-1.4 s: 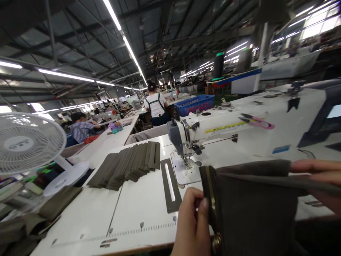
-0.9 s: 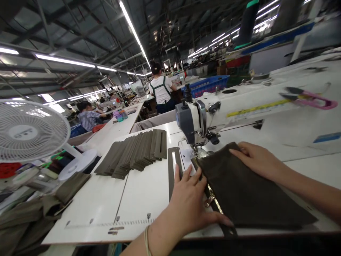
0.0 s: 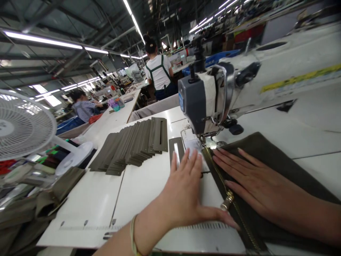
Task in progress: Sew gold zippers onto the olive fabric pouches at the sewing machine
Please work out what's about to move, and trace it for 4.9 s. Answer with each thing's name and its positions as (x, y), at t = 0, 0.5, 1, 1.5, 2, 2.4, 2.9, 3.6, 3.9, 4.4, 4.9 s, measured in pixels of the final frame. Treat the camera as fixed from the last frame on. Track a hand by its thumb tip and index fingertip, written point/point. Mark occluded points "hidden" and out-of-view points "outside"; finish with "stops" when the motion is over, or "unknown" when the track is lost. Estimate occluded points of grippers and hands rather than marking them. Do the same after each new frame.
olive fabric pouch with gold zipper: (264, 191) (264, 195) (268, 197) (271, 187) (269, 173) (267, 175) (279, 186) (267, 180) (258, 170) (254, 163) (255, 164)
slotted olive fabric strip: (177, 156) (196, 208) (215, 202) (221, 191) (208, 191) (203, 191) (211, 193) (220, 185) (222, 179) stops
left hand: (233, 227)/(200, 154) (196, 247)/(201, 203) (194, 179)/(206, 167) (212, 173)/(214, 170) (205, 169)/(215, 160) (200, 170)/(213, 162) (205, 169)/(216, 162) (210, 171)/(215, 163) (209, 161)/(213, 154) (208, 158)/(211, 151) (208, 158)/(211, 152)
right hand: (227, 182)/(215, 159) (228, 178)/(211, 159) (230, 181)/(218, 159) (238, 179)/(219, 157) (223, 175)/(211, 156) (219, 176)/(212, 155) (224, 178)/(214, 154) (236, 177)/(216, 158) (229, 167)/(212, 149) (229, 166)/(207, 149) (229, 169)/(206, 153)

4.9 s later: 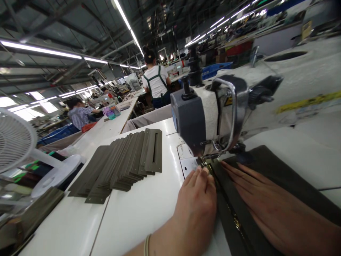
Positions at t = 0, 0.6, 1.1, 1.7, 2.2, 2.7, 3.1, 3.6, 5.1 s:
olive fabric pouch with gold zipper: (273, 201) (277, 203) (265, 198) (286, 212) (277, 200) (264, 180) (259, 168) (252, 161) (253, 168)
slotted olive fabric strip: (231, 208) (232, 209) (225, 203) (228, 200) (226, 196) (220, 183) (218, 173) (213, 171) (218, 177)
left hand: (211, 186)/(214, 177) (212, 185)/(214, 178) (207, 183)/(208, 180) (213, 203)/(221, 196) (219, 199)/(217, 193) (210, 183)/(211, 180) (200, 176)/(207, 174) (205, 191)/(209, 178) (203, 192)/(216, 181)
right hand: (238, 201)/(208, 179) (234, 199)/(208, 177) (227, 192)/(207, 171) outside outside/(230, 249) (249, 221)/(224, 221) (238, 204)/(219, 205) (226, 179)/(219, 177) (227, 176)/(219, 179)

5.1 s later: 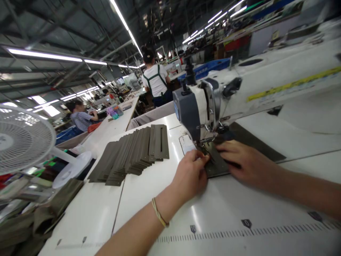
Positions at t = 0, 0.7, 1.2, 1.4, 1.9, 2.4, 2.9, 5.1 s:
olive fabric pouch with gold zipper: (239, 146) (239, 142) (232, 136) (232, 136) (231, 135) (230, 135) (231, 134) (252, 165)
slotted olive fabric strip: (213, 156) (212, 157) (208, 149) (208, 149) (208, 149) (206, 148) (206, 149) (246, 167)
left hand: (201, 169)/(211, 160) (206, 165)/(212, 165) (202, 158)/(206, 157) (204, 161)/(207, 159) (202, 157)/(203, 159) (201, 157)/(204, 157) (199, 159)/(202, 158) (220, 183)/(223, 191)
right hand: (219, 154)/(214, 158) (223, 161)/(210, 163) (216, 152)/(209, 160) (220, 154)/(207, 157) (217, 152)/(212, 159) (217, 149)/(212, 155) (217, 149)/(212, 156) (226, 107)/(227, 113)

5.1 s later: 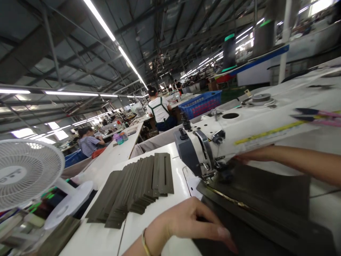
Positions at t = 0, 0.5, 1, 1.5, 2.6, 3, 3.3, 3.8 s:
olive fabric pouch with gold zipper: (261, 210) (254, 207) (265, 217) (263, 211) (263, 213) (263, 211) (260, 207) (257, 208)
slotted olive fabric strip: (256, 212) (252, 189) (249, 188) (247, 175) (246, 173) (245, 172) stops
left hand: (229, 232)/(236, 243) outside/(329, 230) (219, 204)/(221, 201) (205, 187)/(207, 191) (210, 191)/(211, 193) (208, 188)/(210, 194) stops

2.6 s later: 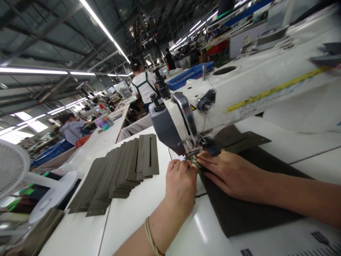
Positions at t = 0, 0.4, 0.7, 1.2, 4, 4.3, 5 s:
olive fabric pouch with gold zipper: (245, 185) (245, 182) (243, 179) (239, 180) (258, 206) (262, 205) (256, 200)
slotted olive fabric strip: (232, 147) (231, 146) (231, 144) (229, 146) (220, 208) (223, 207) (221, 203)
left hand: (194, 169)/(195, 170) (193, 166)/(194, 172) (193, 165)/(193, 172) (191, 165)/(192, 171) (213, 209)/(208, 188) (218, 209)/(206, 180) (213, 214)/(205, 174)
right hand: (207, 169)/(197, 163) (206, 167)/(196, 163) (205, 167)/(195, 163) (206, 166)/(194, 161) (234, 151)/(241, 153) (234, 151)/(242, 156) (226, 161)/(215, 157)

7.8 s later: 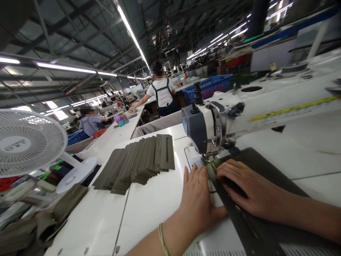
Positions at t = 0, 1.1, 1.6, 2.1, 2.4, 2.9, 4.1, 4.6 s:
olive fabric pouch with gold zipper: (264, 199) (262, 192) (263, 195) (261, 194) (258, 190) (266, 193) (258, 180) (249, 170)
slotted olive fabric strip: (237, 206) (236, 206) (237, 207) (236, 207) (235, 204) (230, 196) (226, 187) (219, 178)
left hand: (231, 207)/(209, 168) (223, 200)/(219, 176) (226, 202)/(220, 176) (226, 204)/(221, 178) (225, 199)/(221, 175) (219, 197)/(220, 176) (216, 186)/(221, 179) (209, 177)/(214, 174)
right hand: (227, 184)/(219, 184) (225, 183)/(215, 166) (224, 183)/(216, 167) (229, 187)/(213, 177) (227, 184)/(211, 174) (253, 236)/(233, 210) (254, 206)/(227, 204) (243, 190)/(221, 190)

